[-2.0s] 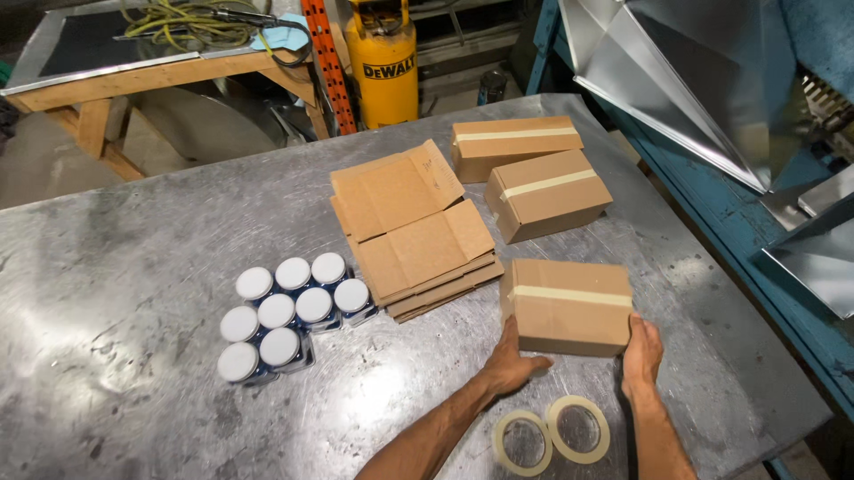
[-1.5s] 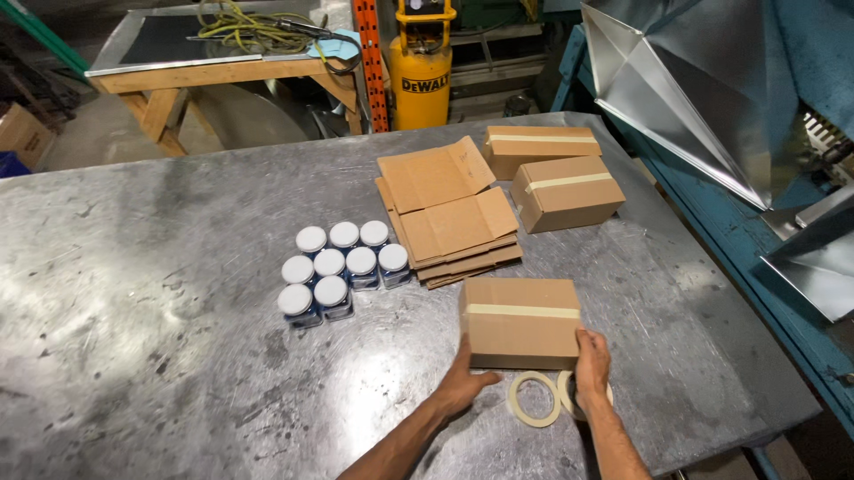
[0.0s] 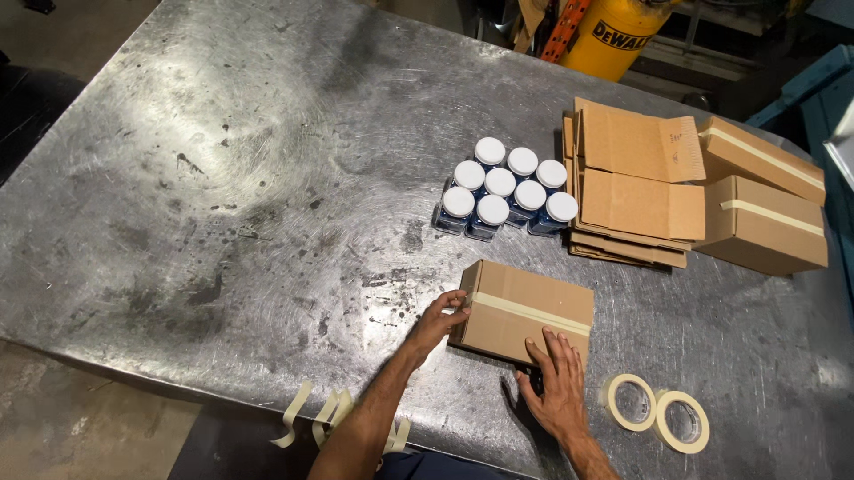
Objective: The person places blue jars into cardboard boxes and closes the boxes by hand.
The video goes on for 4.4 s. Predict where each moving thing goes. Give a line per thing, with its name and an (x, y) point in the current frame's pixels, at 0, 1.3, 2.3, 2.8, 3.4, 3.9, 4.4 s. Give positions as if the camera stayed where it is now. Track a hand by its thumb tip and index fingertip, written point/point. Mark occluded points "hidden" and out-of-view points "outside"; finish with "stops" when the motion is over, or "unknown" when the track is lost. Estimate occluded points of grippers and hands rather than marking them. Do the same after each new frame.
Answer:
strip of masking tape: (528, 312) (535, 311) (597, 322) (680, 304) (780, 244) (611, 217) (442, 311)
left hand: (467, 309)/(467, 293) (443, 286)/(467, 269) (556, 291)/(560, 300) (703, 268)/(701, 276) (725, 209)/(740, 210) (556, 166)/(566, 170) (372, 288)/(380, 286)
right hand: (522, 374)/(530, 342) (496, 383)/(494, 345) (494, 371)/(500, 337) (491, 376)/(498, 340) (497, 374)/(501, 340) (491, 376)/(495, 339) (491, 374)/(491, 338)

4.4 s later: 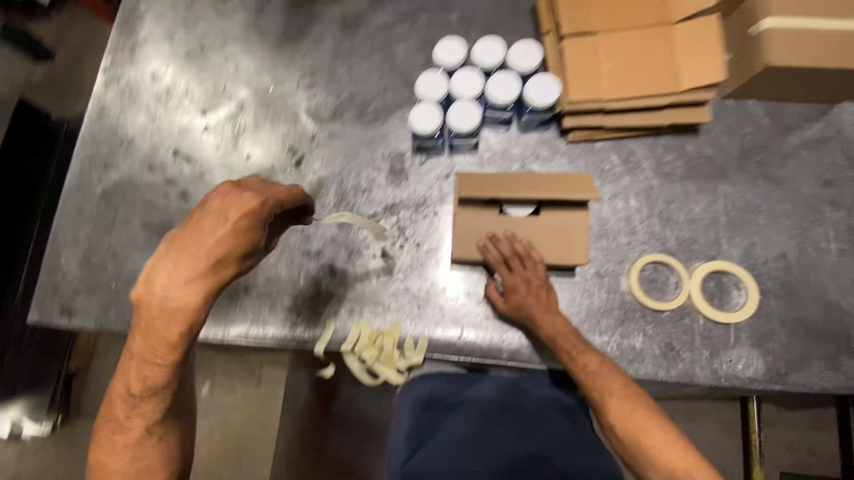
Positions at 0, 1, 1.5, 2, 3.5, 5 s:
brown cardboard box: (522, 220) (522, 220) (522, 220) (522, 220) (524, 220) (523, 242)
strip of masking tape: (352, 220) (302, 396) (334, 341) (361, 309) (355, 305) (355, 305)
left hand: (297, 217)/(304, 213) (228, 412)/(239, 438) (298, 368)/(295, 372) (341, 344)/(340, 342) (438, 222)/(444, 214) (507, 256)/(483, 205)
right hand: (488, 281)/(477, 246) (487, 278)/(478, 244) (489, 276)/(478, 242) (492, 276)/(480, 242) (558, 255)/(580, 218) (543, 257)/(562, 216)

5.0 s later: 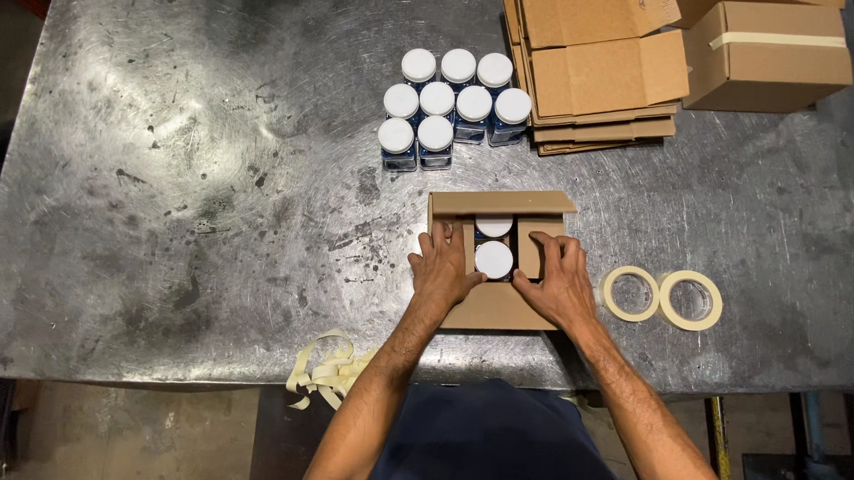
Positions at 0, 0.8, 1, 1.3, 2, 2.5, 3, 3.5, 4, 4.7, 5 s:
brown cardboard box: (498, 260) (496, 256) (496, 252) (495, 253) (499, 234) (495, 243) (497, 253) (494, 263) (497, 289) stops
blue jar with white lid: (494, 260) (494, 260) (494, 260) (494, 260) (494, 260) (494, 260) (494, 260) (494, 260) (494, 260) (499, 304) (500, 305)
left hand: (482, 279)/(455, 226) (478, 275)/(455, 226) (475, 273)/(447, 218) (420, 248)/(402, 199) (434, 229)/(441, 178) (435, 235)/(441, 191) (459, 306)/(454, 260) (458, 319)/(453, 302) (460, 345)/(449, 325) (484, 324)/(510, 280) (482, 325)/(507, 292)
right hand: (518, 278)/(535, 236) (513, 277)/(551, 228) (515, 273)/(554, 226) (516, 271)/(558, 223) (568, 246)/(564, 202) (553, 227)/(549, 187) (555, 223)/(546, 192) (557, 229)/(545, 201) (564, 259)/(549, 224) (563, 240)/(549, 220) (560, 241)/(548, 220)

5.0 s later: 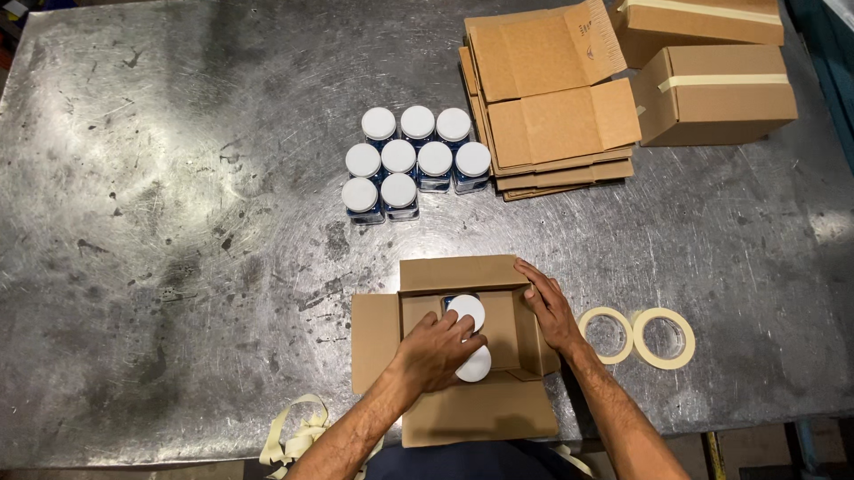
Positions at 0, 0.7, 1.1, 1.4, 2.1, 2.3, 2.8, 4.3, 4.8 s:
blue jar with white lid: (471, 361) (443, 204) (440, 199) stops
blue jar with white lid: (464, 313) (464, 313) (464, 313) (464, 313) (469, 315) (483, 311) (493, 193) (469, 202) (469, 202)
left hand: (456, 378)/(478, 343) (457, 221)/(431, 184) (455, 208)/(424, 184) (456, 214)/(427, 183) (477, 333)/(459, 290) (492, 330)/(471, 283) (498, 210)/(489, 163) (372, 326)/(373, 312) (372, 324)/(375, 319)
right hand: (527, 289)/(515, 266) (527, 289)/(514, 266) (527, 290)/(515, 265) (530, 293)/(527, 263) (534, 350)/(544, 310) (534, 350)/(543, 310) (531, 342)/(543, 308) (564, 319)/(564, 306) (563, 320)/(560, 302)

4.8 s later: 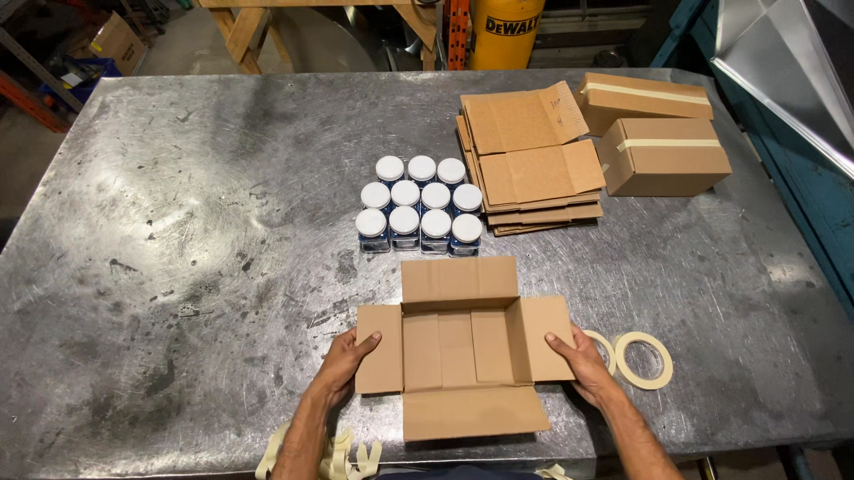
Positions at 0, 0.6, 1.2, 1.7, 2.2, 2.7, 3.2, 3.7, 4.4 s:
brown cardboard box: (463, 347) (482, 350) (453, 345) (460, 339) stops
strip of masking tape: hidden (478, 299) (454, 332) (463, 329) stops
left hand: (378, 334)/(380, 333) (368, 360)/(391, 360) (374, 367)/(385, 356) (410, 362)/(401, 374) (407, 351)/(407, 347) (413, 348)/(409, 331) (413, 349)/(407, 336) (402, 336)/(405, 336) (390, 335)/(401, 322)
right hand: (549, 335)/(546, 323) (575, 359)/(578, 341) (554, 359)/(527, 340) (518, 366)/(527, 347) (512, 363)/(526, 344) (507, 365)/(524, 345) (509, 365)/(524, 345) (504, 373)/(501, 361) (479, 397)/(460, 365)

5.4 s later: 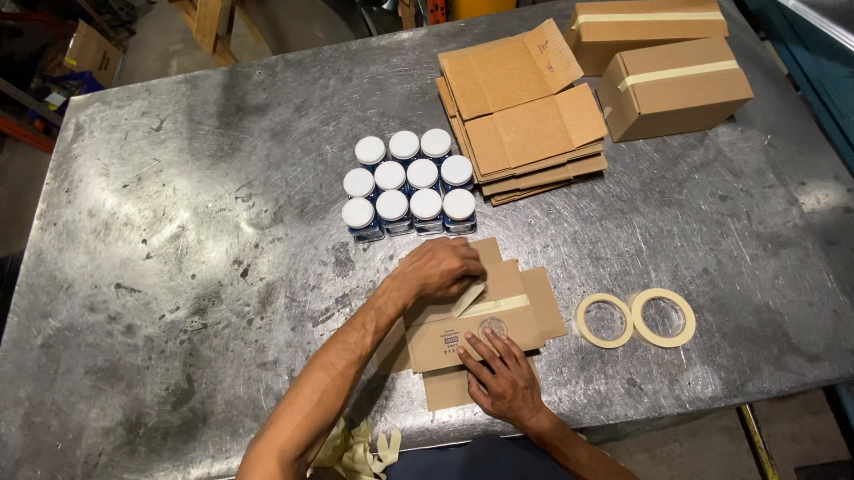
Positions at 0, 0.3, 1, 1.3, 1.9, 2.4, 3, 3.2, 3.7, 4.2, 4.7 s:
strip of masking tape: (464, 309) (525, 280) (642, 196) (617, 192) (401, 251) (307, 407) outside outside (299, 454) (293, 444) (293, 444)
left hand: (475, 276)/(483, 277) (542, 244)/(552, 247) (651, 160)/(652, 160) (577, 168)/(596, 163) (400, 193)/(409, 196) (286, 353)/(284, 330) outside (285, 473)/(287, 471) (304, 448)/(299, 430) (300, 390)/(289, 374) (424, 372)/(419, 358)
right hand: (471, 371)/(458, 348) (470, 367)/(460, 348) (474, 367)/(461, 350) (473, 366)/(460, 349) (471, 371)/(456, 352) (472, 370)/(454, 351) (472, 366)/(457, 348) (474, 365)/(458, 347) (477, 365)/(459, 347) (475, 368)/(460, 349) (535, 351)/(542, 334)

